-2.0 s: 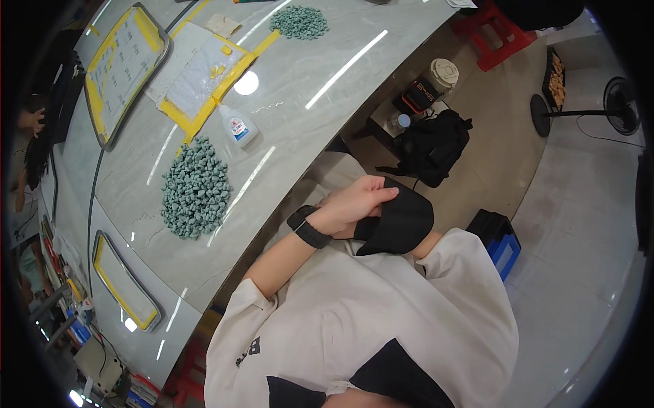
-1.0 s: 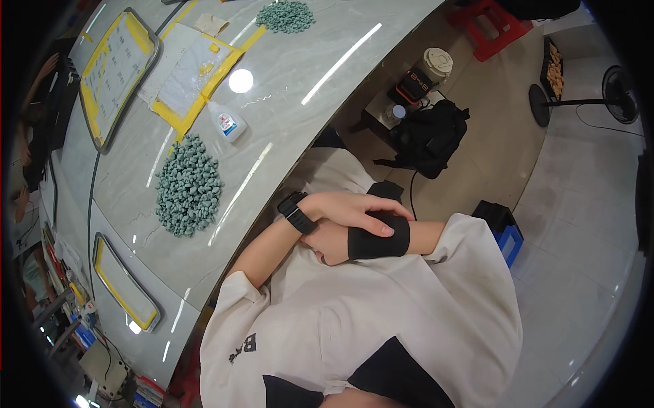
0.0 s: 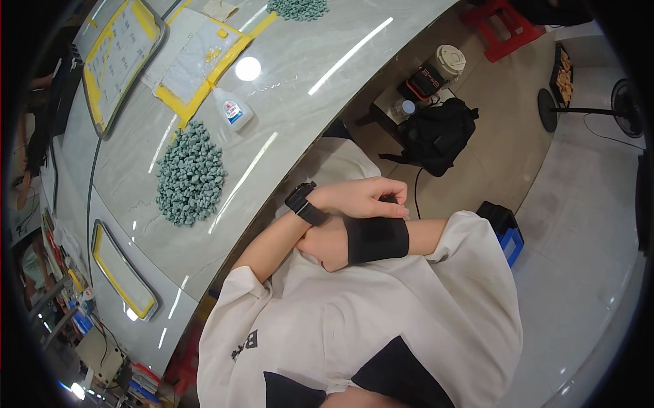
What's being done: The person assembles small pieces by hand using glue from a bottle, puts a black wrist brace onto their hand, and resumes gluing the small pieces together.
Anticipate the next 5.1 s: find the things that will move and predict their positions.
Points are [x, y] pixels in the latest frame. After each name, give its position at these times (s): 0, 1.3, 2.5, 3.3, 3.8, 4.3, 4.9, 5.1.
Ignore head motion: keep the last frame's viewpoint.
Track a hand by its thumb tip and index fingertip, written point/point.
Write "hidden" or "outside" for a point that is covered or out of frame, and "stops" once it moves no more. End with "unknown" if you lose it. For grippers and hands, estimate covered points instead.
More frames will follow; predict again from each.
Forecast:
black wrist brace: [377, 238] [414, 205] [412, 194] [403, 193] [399, 193] [395, 193] [392, 197] [392, 198]
left hand: [404, 215]/[392, 211] [370, 165]/[410, 193] [374, 199]/[384, 202] [373, 196]/[382, 189] [375, 206]/[380, 191] [376, 199]/[379, 192] stops
right hand: [322, 252]/[306, 245] [320, 202]/[300, 177] [415, 95]/[388, 86] [377, 112]/[361, 96] [361, 115]/[349, 102] [345, 122]/[342, 109] [343, 131]/[344, 122] [344, 130]/[345, 122]

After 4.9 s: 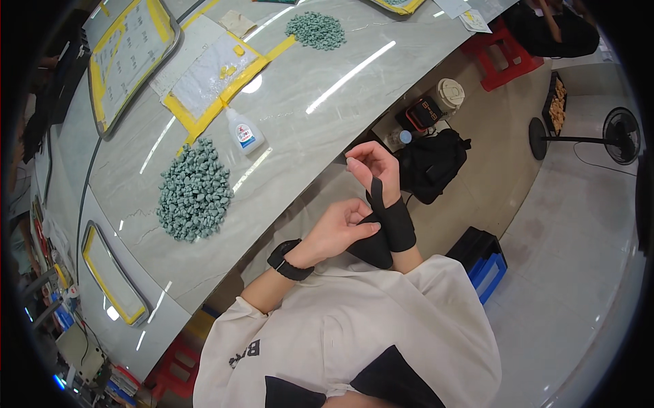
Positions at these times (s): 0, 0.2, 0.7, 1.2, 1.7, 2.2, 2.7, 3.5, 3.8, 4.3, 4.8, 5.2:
black wrist brace: [389, 228] [389, 229] [389, 229] [389, 234] [366, 250] [347, 256] [347, 253] [350, 252] stops
left hand: [375, 226]/[375, 221] [375, 226]/[375, 220] [377, 225]/[374, 220] [377, 213]/[367, 196] [346, 228]/[340, 221] [320, 232]/[317, 231] [297, 219]/[296, 223] [325, 245]/[320, 237] [331, 240]/[337, 231] [310, 259]/[337, 234] [334, 238]/[334, 235] [342, 243]/[332, 237]
right hand: [349, 162]/[350, 154] [349, 161]/[351, 154] [346, 164]/[350, 152] [342, 165]/[352, 149] [326, 186]/[336, 175] [306, 204]/[312, 194] [299, 215]/[306, 196] [338, 179]/[324, 182] [337, 178]/[325, 182] [328, 182]/[318, 187] [319, 187]/[314, 190] [316, 188]/[312, 191]

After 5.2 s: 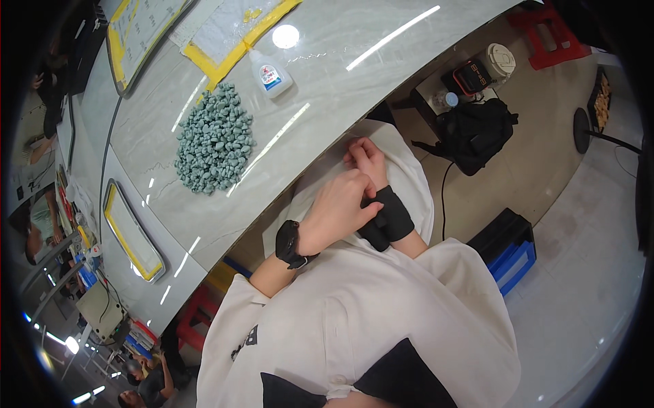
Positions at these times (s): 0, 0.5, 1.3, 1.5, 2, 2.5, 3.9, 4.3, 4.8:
left hand: [376, 206]/[366, 197] [377, 205]/[375, 200] [375, 208]/[364, 197] [372, 215]/[361, 201] [367, 213]/[360, 210] [353, 206]/[359, 198] [352, 220]/[357, 214] [347, 212]/[381, 205] [359, 213]/[374, 210]
right hand: [353, 143]/[348, 146] [354, 143]/[349, 147] [340, 155]/[340, 156] [339, 157]/[338, 158] [340, 157]/[339, 160] [341, 157]/[337, 158] [343, 153]/[334, 155] [351, 148]/[341, 150] [350, 149]/[341, 150]

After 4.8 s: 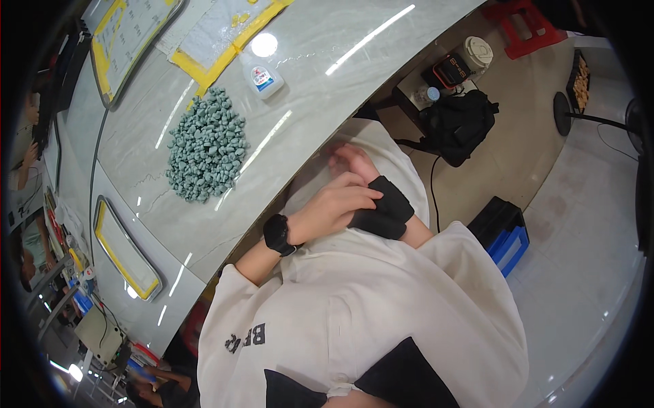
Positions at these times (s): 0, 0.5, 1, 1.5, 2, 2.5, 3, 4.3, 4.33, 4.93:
black wrist brace: [385, 208] [390, 207] [407, 205] [413, 200] [404, 192] [401, 192] [403, 194] [397, 196] stops
left hand: [355, 210]/[369, 205] [356, 203]/[375, 200] [381, 196]/[397, 189] [414, 186]/[413, 181] [399, 177]/[390, 179] [400, 183]/[393, 180] [398, 177]/[387, 168] [393, 183]/[387, 146] [393, 181]/[385, 142] [393, 176]/[385, 133]
right hand: [339, 149]/[330, 151] [335, 149]/[328, 153] [341, 178]/[321, 172] [298, 190]/[288, 176] [281, 196]/[275, 182] [293, 199]/[286, 185] [288, 197]/[282, 183] [332, 203]/[326, 191] [334, 205]/[328, 192] [341, 204]/[335, 193]

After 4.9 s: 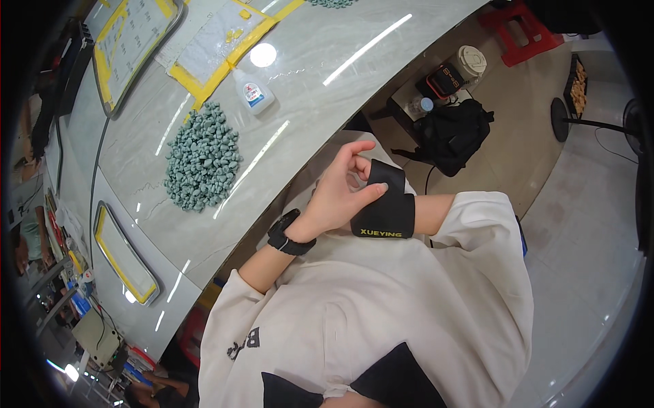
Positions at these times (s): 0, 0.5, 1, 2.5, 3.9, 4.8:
black wrist brace: [384, 209] [383, 214] [382, 216] [419, 283] [437, 248] [420, 219]
left hand: [380, 187]/[373, 146] [380, 184]/[386, 179] [377, 179]/[385, 169] [422, 241]/[407, 258] [402, 210]/[413, 183] [415, 260]/[438, 174]
right hand: [332, 214]/[326, 204] [331, 213]/[326, 204] [340, 213]/[335, 205] [317, 293]/[308, 283] [368, 276]/[358, 270] [422, 48]/[442, 105]

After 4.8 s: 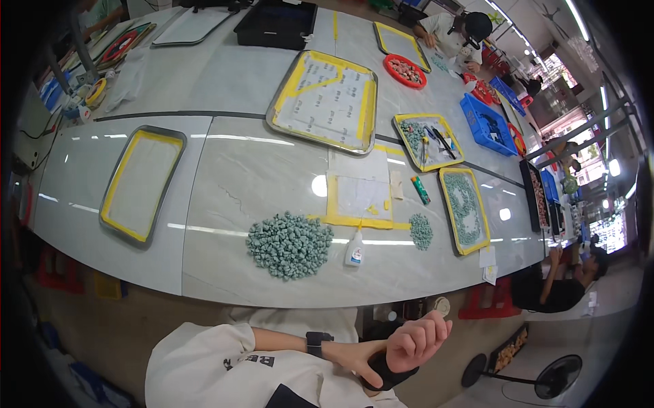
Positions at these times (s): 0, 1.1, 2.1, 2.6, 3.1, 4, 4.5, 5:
white glue bottle with yellow nozzle: [355, 250] [355, 250] [398, 257] [403, 248] [379, 232] [380, 245] [376, 244] [373, 242]
black wrist brace: [389, 370] [383, 357] [395, 290] [379, 270] [360, 248] [358, 262] [354, 258] [352, 257]
small teal piece: hidden hidden [328, 218] [337, 229] [332, 220] [325, 232] [333, 242] [332, 242]
left hand: [380, 384]/[406, 358] [350, 346]/[362, 323] [329, 221]/[336, 216] [329, 230]/[341, 224] [326, 225]/[335, 215] [315, 235]/[327, 224] [322, 246]/[333, 234] unknown
right hand: [450, 321]/[443, 337] [436, 321]/[422, 329] [361, 276]/[389, 248] [418, 261]/[392, 240] [392, 249]/[362, 229] [393, 260]/[363, 243] [389, 258]/[356, 245] [376, 253]/[351, 246]

